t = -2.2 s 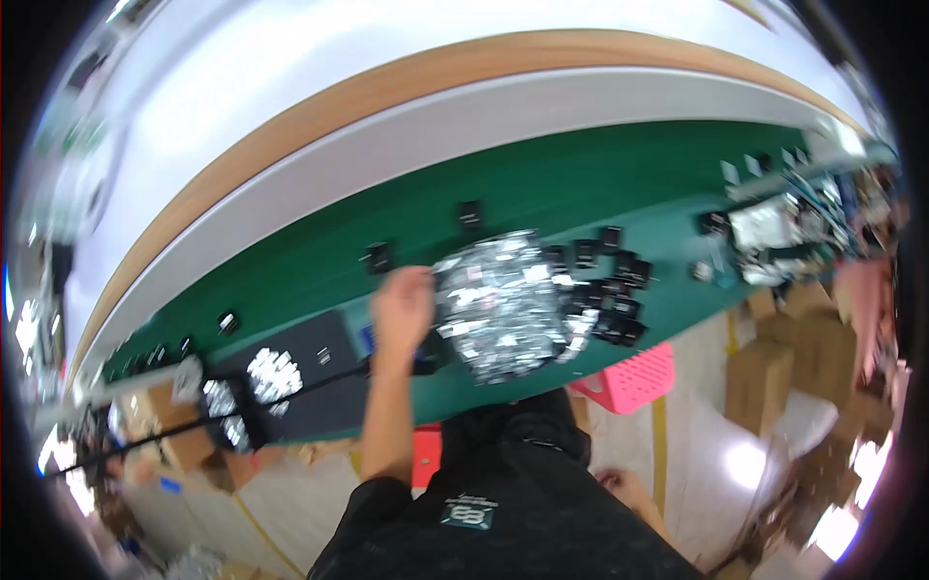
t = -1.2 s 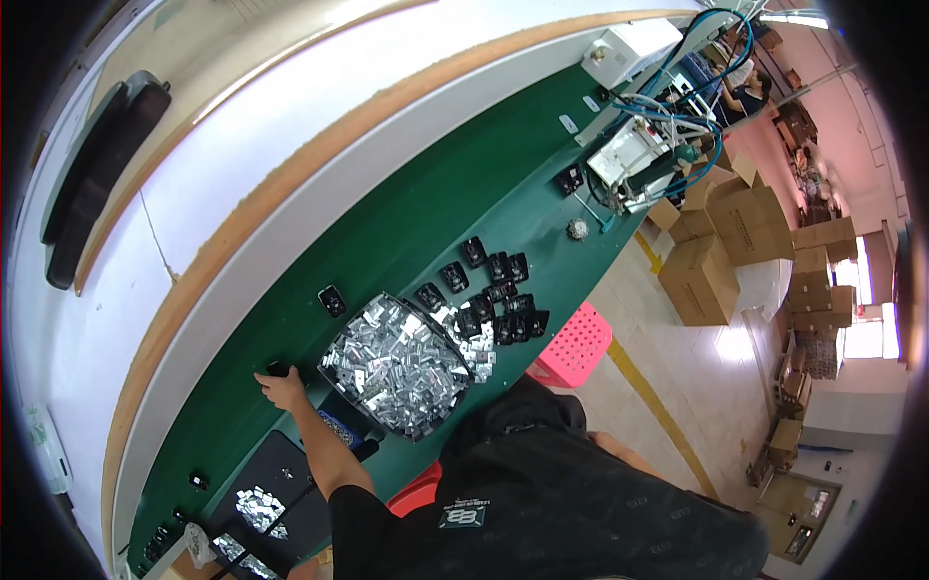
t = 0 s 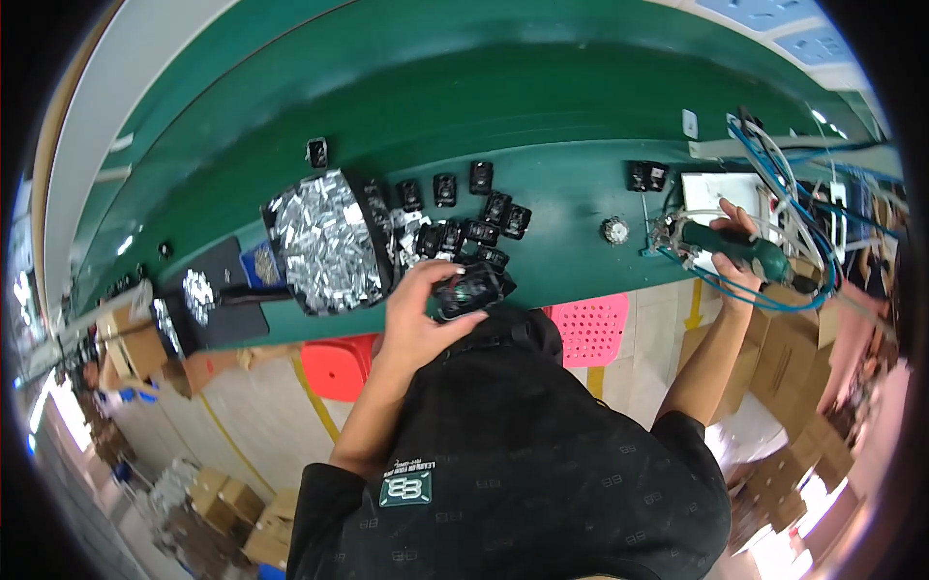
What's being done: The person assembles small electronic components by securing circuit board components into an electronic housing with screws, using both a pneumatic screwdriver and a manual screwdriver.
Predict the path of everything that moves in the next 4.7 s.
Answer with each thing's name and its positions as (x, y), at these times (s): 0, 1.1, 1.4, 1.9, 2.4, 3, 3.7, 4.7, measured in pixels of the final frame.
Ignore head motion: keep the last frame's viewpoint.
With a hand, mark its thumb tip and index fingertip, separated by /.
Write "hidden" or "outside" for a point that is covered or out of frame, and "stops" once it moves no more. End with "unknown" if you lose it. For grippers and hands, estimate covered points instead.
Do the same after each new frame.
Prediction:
black electronic housing: (467, 290) (464, 331) (461, 333) (463, 334) (467, 334) (462, 328) (465, 313) (475, 305)
green pneumatic screwdriver: (729, 245) (599, 425) (530, 414) (522, 410) (524, 407) (495, 392) (524, 403) (495, 394)
left hand: (475, 314)/(451, 269) (482, 349)/(472, 302) (477, 350)/(471, 303) (479, 353)/(474, 304) (483, 353)/(478, 304) (480, 349)/(477, 299) (479, 334)/(473, 286) (488, 326)/(484, 284)
right hand: (712, 259)/(735, 207) (747, 509)/(802, 443) (705, 491)/(747, 409) (698, 476)/(744, 386) (698, 465)/(745, 376) (674, 429)/(700, 363) (704, 465)/(733, 393) (664, 436)/(698, 355)

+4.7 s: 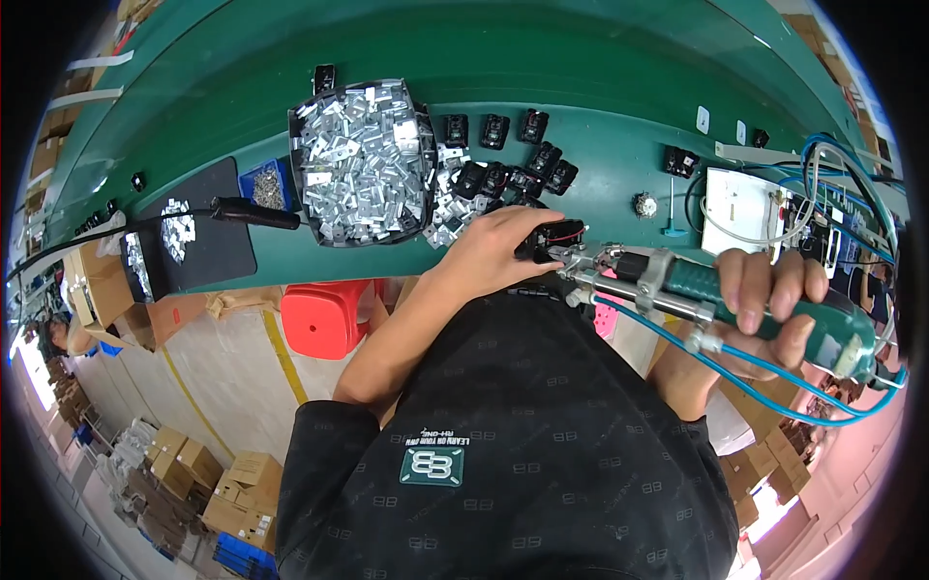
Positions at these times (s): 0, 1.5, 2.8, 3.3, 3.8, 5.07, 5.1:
black electronic housing: (552, 241) (576, 135) stops
black electronic housing: (324, 78) (324, 78) (459, 175) (546, 258) (550, 254) (544, 232) (545, 232)
green pneumatic screwdriver: (718, 289) (785, 287) (722, 342) (717, 346) (713, 324) (720, 331) (720, 331)
left hand: (556, 267)/(563, 221) (302, 73)/(291, 68) (468, 212)/(477, 159) (519, 281)/(542, 231) (521, 280)/(550, 230) (524, 256)/(544, 210) (524, 258)/(544, 211)
right hand: (806, 339)/(822, 275) (800, 299)/(813, 255) (812, 437)/(852, 371) (795, 424)/(831, 358) (795, 397)/(828, 327) (811, 400)/(841, 340) (809, 399)/(840, 339)

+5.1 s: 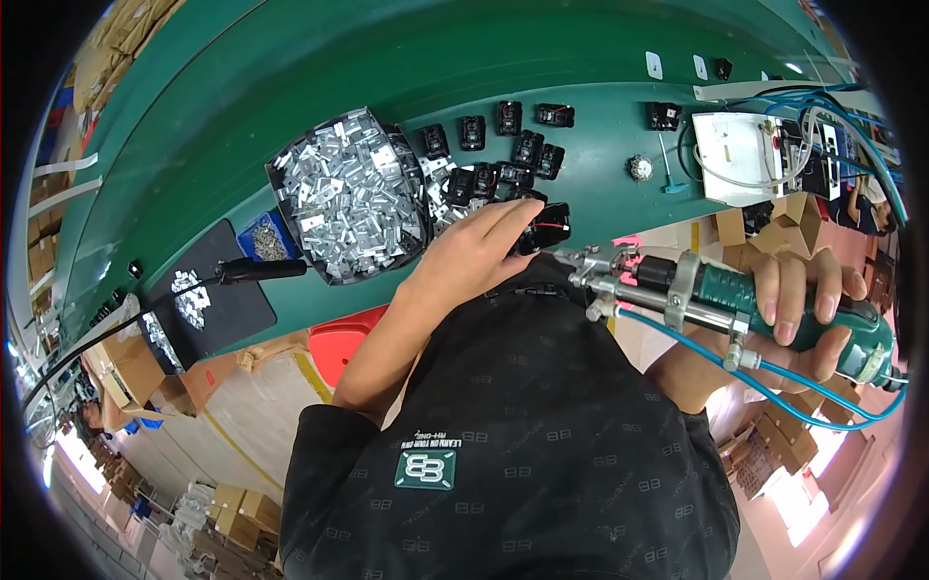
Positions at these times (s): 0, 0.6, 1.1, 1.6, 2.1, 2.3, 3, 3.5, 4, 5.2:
black electronic housing: (543, 228) (554, 235) (558, 238) (580, 262) (588, 216) (589, 195) stops
green pneumatic screwdriver: (737, 296) (720, 286) (723, 289) (734, 309) (789, 300) (790, 281) (781, 214) (789, 209) (780, 263) (775, 281)
left hand: (530, 255)/(537, 205) (535, 266)/(549, 214) (542, 266)/(552, 215) (557, 290)/(579, 244) (575, 224)/(584, 202) (573, 200)/(580, 183) (522, 276)/(505, 247) (516, 273)/(496, 244) (585, 261)/(578, 235) (628, 270)/(632, 260)
right hand: (839, 352)/(861, 283) (823, 341)/(843, 266) (821, 341)/(836, 280) (761, 364)/(795, 255) (819, 338)/(840, 278) (823, 312)/(840, 261) (813, 231)/(819, 162) (825, 232)/(829, 169) (835, 305)/(853, 246) (824, 330)/(849, 281)

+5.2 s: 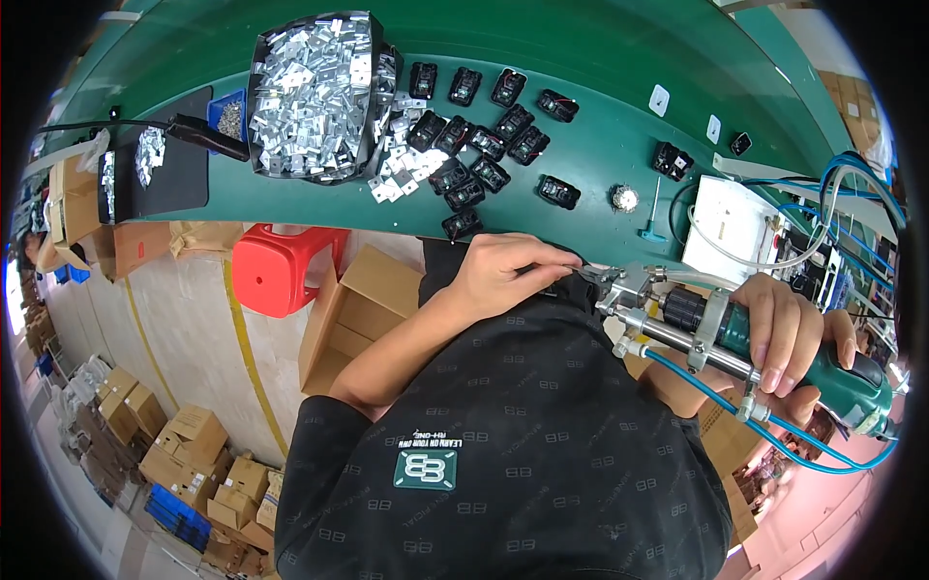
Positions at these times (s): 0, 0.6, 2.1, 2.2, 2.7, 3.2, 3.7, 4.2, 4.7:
black electronic housing: (462, 225) (462, 225) (546, 260) (546, 260) (551, 260) (556, 261) (541, 236) (557, 243) (539, 238)
green pneumatic screwdriver: (748, 331) (731, 297) (719, 335) (720, 335) (716, 334) (715, 332) (743, 354) (730, 353) (736, 351)
left hand: (562, 270)/(571, 260) (420, 252)/(421, 225) (530, 284)/(539, 237) (528, 285)/(539, 236) unknown
right hand: (794, 417)/(850, 356) (790, 373)/(834, 298) (778, 418)/(811, 362) (779, 419)/(812, 363) (770, 417)/(807, 361) (765, 413)/(795, 367) (778, 436)/(848, 386) (784, 431)/(830, 377) (785, 437)/(850, 358)

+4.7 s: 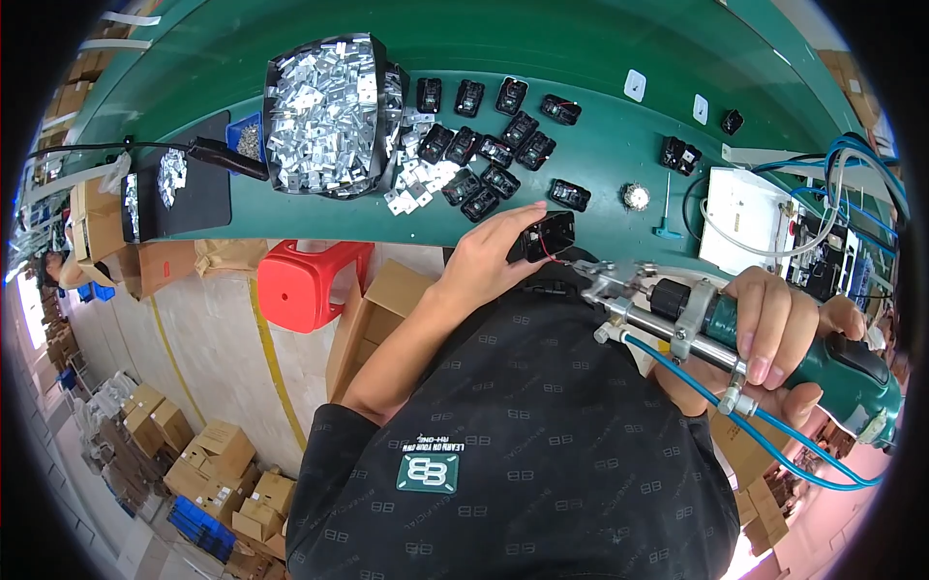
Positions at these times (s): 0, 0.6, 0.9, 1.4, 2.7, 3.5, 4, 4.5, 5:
black electronic housing: (544, 236) (550, 243) (539, 294) (552, 300) (559, 301) (558, 301) (575, 289) (577, 287) (582, 270)
green pneumatic screwdriver: (740, 325) (729, 317) (740, 325) (742, 331) (739, 330) (745, 338) (731, 361) (730, 357) (724, 337)
left hand: (541, 258)/(543, 212) (547, 264)/(552, 216) (535, 307)/(546, 266) (536, 309)/(563, 273) (547, 325)/(563, 278) (540, 316)/(562, 274) (552, 300)/(564, 252) (559, 299)/(566, 249) (559, 290)/(574, 244)
right hand: (801, 414)/(863, 318) (803, 403)/(849, 314) (813, 414)/(858, 334) (814, 417)/(857, 341) (810, 416)/(849, 341) (805, 426)/(845, 364) (775, 457)/(826, 396) (786, 447)/(832, 396) (787, 406)/(816, 365)

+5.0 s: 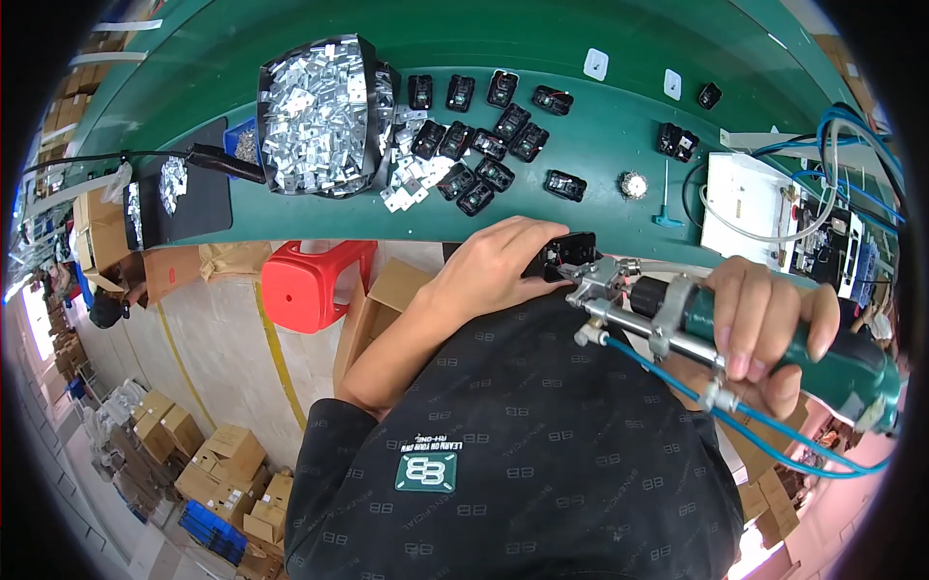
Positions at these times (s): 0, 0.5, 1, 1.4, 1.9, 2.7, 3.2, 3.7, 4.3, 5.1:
black electronic housing: (565, 255) (537, 213) (543, 213) (543, 213) (543, 213) (543, 213) (543, 213) (543, 213) hidden hidden
black electronic housing: (475, 197) (475, 197) (475, 197) (479, 206) (498, 210) (545, 235) (550, 241) (551, 245) (549, 234) (565, 233)
green pneumatic screwdriver: (718, 319) (777, 291) (766, 265) (751, 256) (751, 274) (734, 283) (731, 286) (723, 284) (733, 275) (736, 297)
left hand: (553, 280)/(565, 233) (535, 231)/(540, 201) (504, 234)/(507, 209) (484, 224)/(468, 196) (498, 231)/(487, 197) (542, 270)/(521, 193) (547, 270)/(546, 219) (548, 273)/(553, 224) (542, 261)/(544, 214) (557, 264)/(564, 211)
right hand: (790, 392)/(820, 346) (836, 369)/(871, 302) (834, 335)/(860, 267) (827, 326)/(848, 250) (829, 359)/(860, 282) (810, 373)/(847, 302) (804, 380)/(845, 312) (808, 375)/(839, 305) (810, 351)/(842, 296) (814, 376)/(848, 323)

